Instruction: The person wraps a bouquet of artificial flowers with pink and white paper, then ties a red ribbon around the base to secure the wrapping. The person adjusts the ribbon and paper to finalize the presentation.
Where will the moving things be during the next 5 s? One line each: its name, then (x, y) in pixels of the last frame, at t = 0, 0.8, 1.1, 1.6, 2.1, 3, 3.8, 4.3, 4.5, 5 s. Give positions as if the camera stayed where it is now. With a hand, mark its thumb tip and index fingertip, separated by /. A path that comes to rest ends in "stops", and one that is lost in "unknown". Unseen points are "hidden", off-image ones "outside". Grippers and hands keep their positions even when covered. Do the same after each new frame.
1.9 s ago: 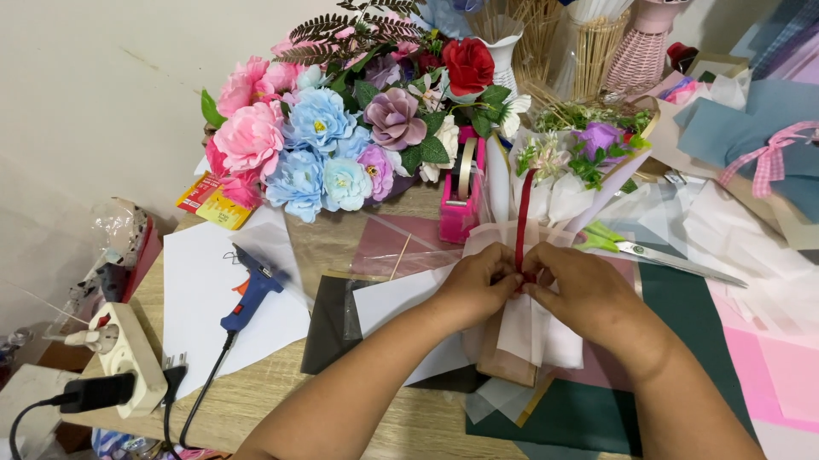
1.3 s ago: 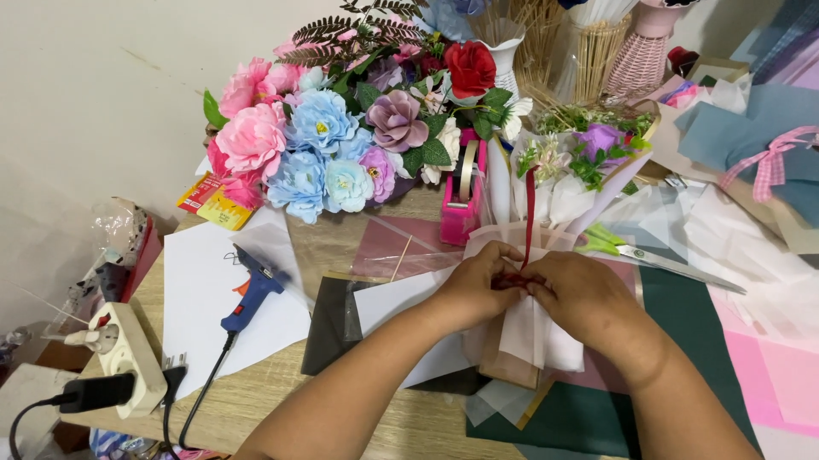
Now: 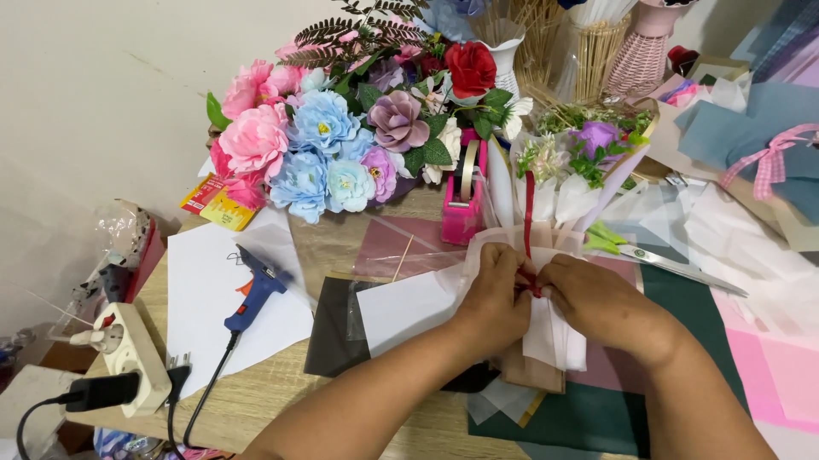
red ribbon: (531, 281) (535, 284) (534, 284) (535, 287) (545, 287) (540, 292) (530, 298) (539, 295) (539, 292) (547, 291)
left hand: (522, 291)/(530, 274) (525, 296)/(525, 293) (536, 303)/(527, 295) (527, 303)/(520, 310) (528, 312)/(523, 307) (517, 292)/(513, 296) (515, 300)/(509, 316) (512, 282)/(543, 278) (514, 288)/(543, 279) (536, 298)/(538, 292)
right hand: (547, 289)/(547, 296) (545, 287)/(548, 298) (545, 287)/(548, 296) (563, 279)/(543, 278) (569, 271)/(565, 260) (545, 255)/(549, 255) (541, 294)/(522, 292) (531, 323)/(559, 311) (557, 306)/(572, 312) (562, 295)/(567, 297)

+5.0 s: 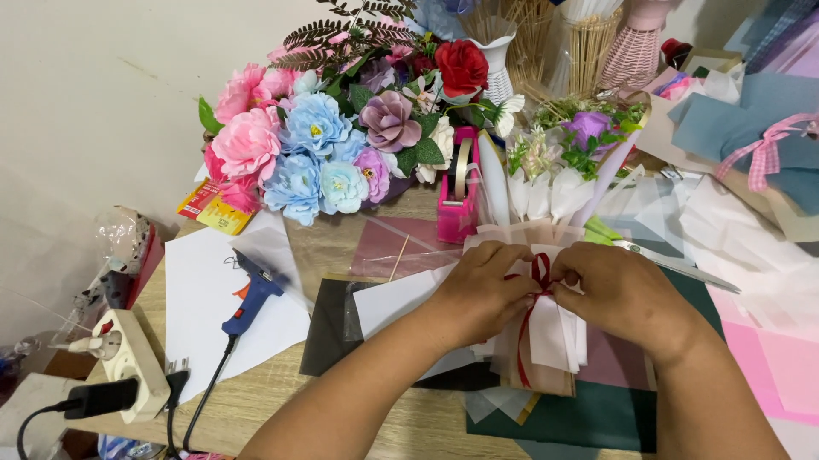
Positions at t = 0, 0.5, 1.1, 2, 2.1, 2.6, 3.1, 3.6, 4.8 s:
left hand: (531, 294)/(532, 288) (528, 300)/(529, 291) (524, 295)/(535, 291) (484, 301)/(533, 287) (486, 297)/(528, 291) (529, 299)/(531, 282) (534, 299)/(534, 284) (529, 295)/(530, 285) (496, 265)/(497, 273)
right hand: (557, 291)/(561, 292) (560, 287)/(573, 295) (561, 279)/(570, 289) (561, 284)/(577, 289) (564, 285)/(577, 287) (551, 283)/(547, 286) (552, 279)/(554, 285) (562, 276)/(570, 281) (573, 270)/(595, 282)

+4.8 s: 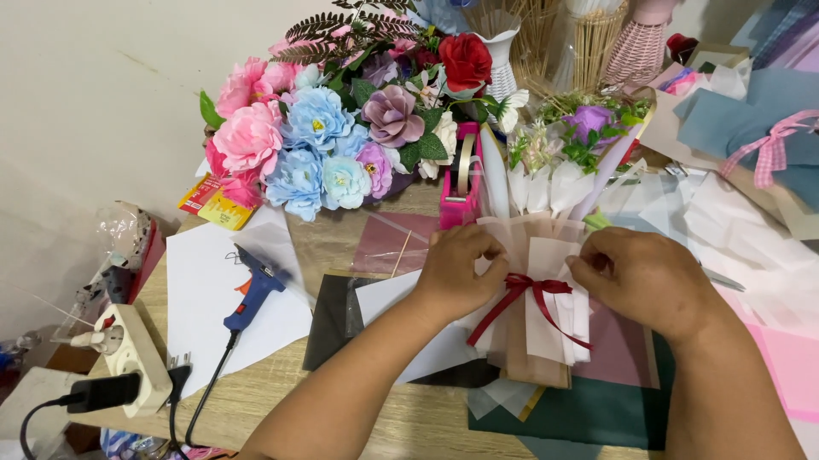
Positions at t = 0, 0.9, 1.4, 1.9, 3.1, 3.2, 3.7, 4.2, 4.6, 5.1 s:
paper-wrapped bouquet with purple rose: (548, 221) (549, 219) (547, 219) (548, 217) (550, 215) (549, 213) (550, 169) (623, 142) (617, 128) (611, 129)
red ribbon: (532, 285) (531, 283) (532, 283) (534, 281) (542, 289) (542, 292) (529, 266) (543, 231) (547, 223) (549, 223)
left hand: (501, 259)/(501, 267) (518, 266)/(493, 291) (511, 263)/(503, 278) (501, 272)/(491, 285) (528, 289)/(519, 234) (532, 295)/(523, 258) (508, 265)/(504, 217) (486, 226)/(455, 173) (471, 244)/(461, 188) unknown
right hand: (578, 264)/(600, 276) (546, 288)/(595, 312) (558, 291)/(588, 303) (575, 279)/(590, 293) (556, 269)/(606, 302) (558, 281)/(609, 305) (556, 264)/(570, 269) (568, 227)/(575, 219) (575, 216)/(587, 226) (577, 220)/(584, 205)

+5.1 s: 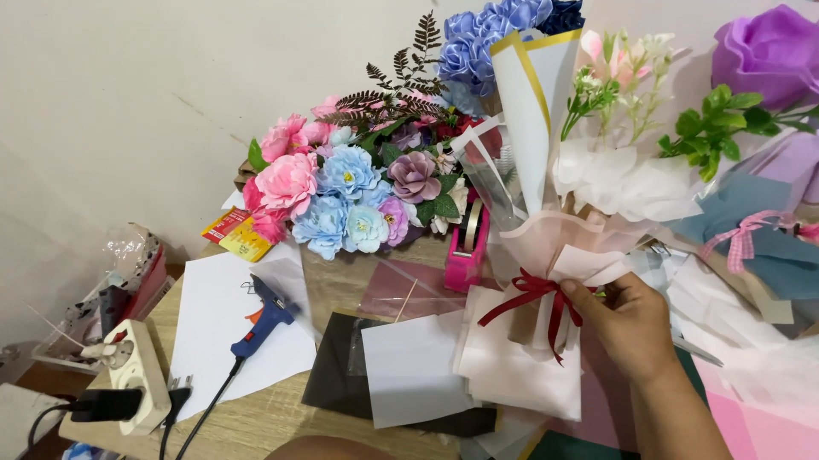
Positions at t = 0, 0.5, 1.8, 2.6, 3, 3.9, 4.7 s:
paper-wrapped bouquet with purple rose: (601, 211) (606, 203) (614, 201) (575, 217) (590, 235) (610, 235) (624, 245)
red ribbon: (545, 286) (547, 285) (554, 284) (523, 296) (527, 306) (537, 304) (541, 308)
right hand: (570, 286)/(577, 273) (581, 279)/(588, 269) (579, 284)/(597, 297) (620, 283)/(598, 279) (662, 275)/(649, 275) (646, 271)/(660, 271) (640, 280)/(656, 282)

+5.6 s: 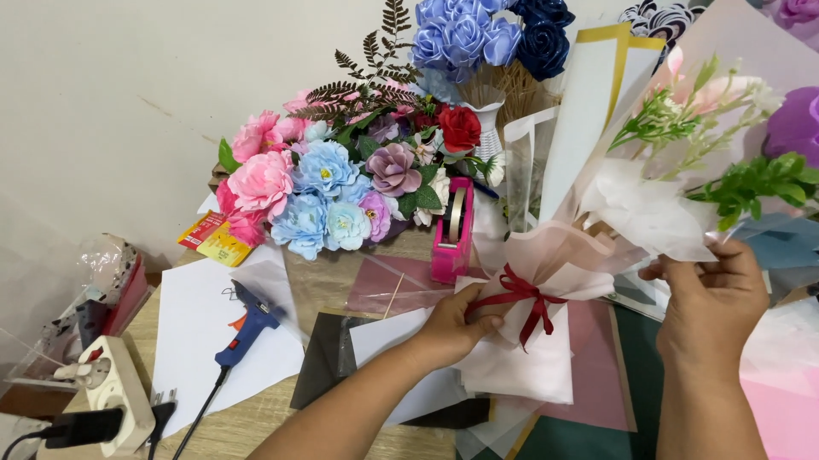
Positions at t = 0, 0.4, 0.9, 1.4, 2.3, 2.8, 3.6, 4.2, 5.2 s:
paper-wrapped bouquet with purple rose: (614, 224) (601, 212) (605, 218) (600, 213) (588, 203) (470, 159) (541, 164) (509, 230) (445, 301)
red ribbon: (531, 293) (523, 285) (515, 283) (507, 278) (499, 269) (458, 246) (497, 255) (511, 330) (520, 375)
left hand: (501, 318)/(504, 292) (495, 316)/(499, 292) (481, 311)/(485, 278) (471, 304)/(478, 277) (462, 293)/(468, 264) (446, 267)/(444, 249) (479, 301)/(486, 264) (488, 336)/(502, 289) (461, 278)/(469, 267)
right hand: (668, 255)/(703, 245) (775, 245)/(791, 217) (788, 236)/(766, 237) (786, 243)/(765, 229) (801, 253)/(791, 224) (663, 240)/(678, 220) (562, 289)/(571, 261) (518, 344)/(503, 326) (528, 382)/(492, 356)

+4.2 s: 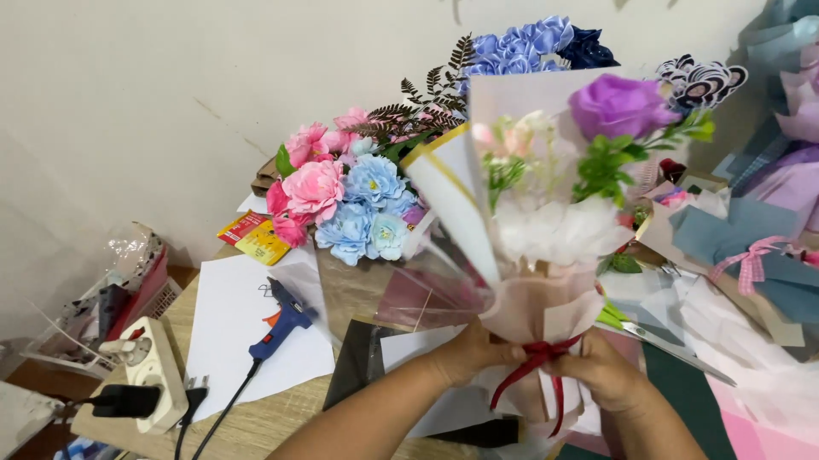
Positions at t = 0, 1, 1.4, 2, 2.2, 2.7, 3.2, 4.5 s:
paper-wrapped bouquet with purple rose: (548, 256) (481, 317) (479, 246) (347, 205) (369, 218) (400, 212) (468, 225) (504, 232)
red ribbon: (543, 353) (551, 398) (518, 328) (449, 239) (459, 263) (483, 276) (512, 309) (517, 319)
left hand: (525, 354)/(536, 311) (500, 296)/(506, 287) (481, 271)/(488, 268) (444, 246)/(457, 243) (454, 273)/(461, 287) (478, 287)/(489, 284) (507, 316)/(513, 293) (513, 323)/(515, 297)
right hand: (547, 368)/(532, 349) (559, 405)/(522, 376) (559, 339)/(546, 293) (453, 436)/(437, 405) (435, 438)/(417, 391) (421, 454)/(387, 423) (543, 336)/(563, 304) (563, 321)/(563, 289)

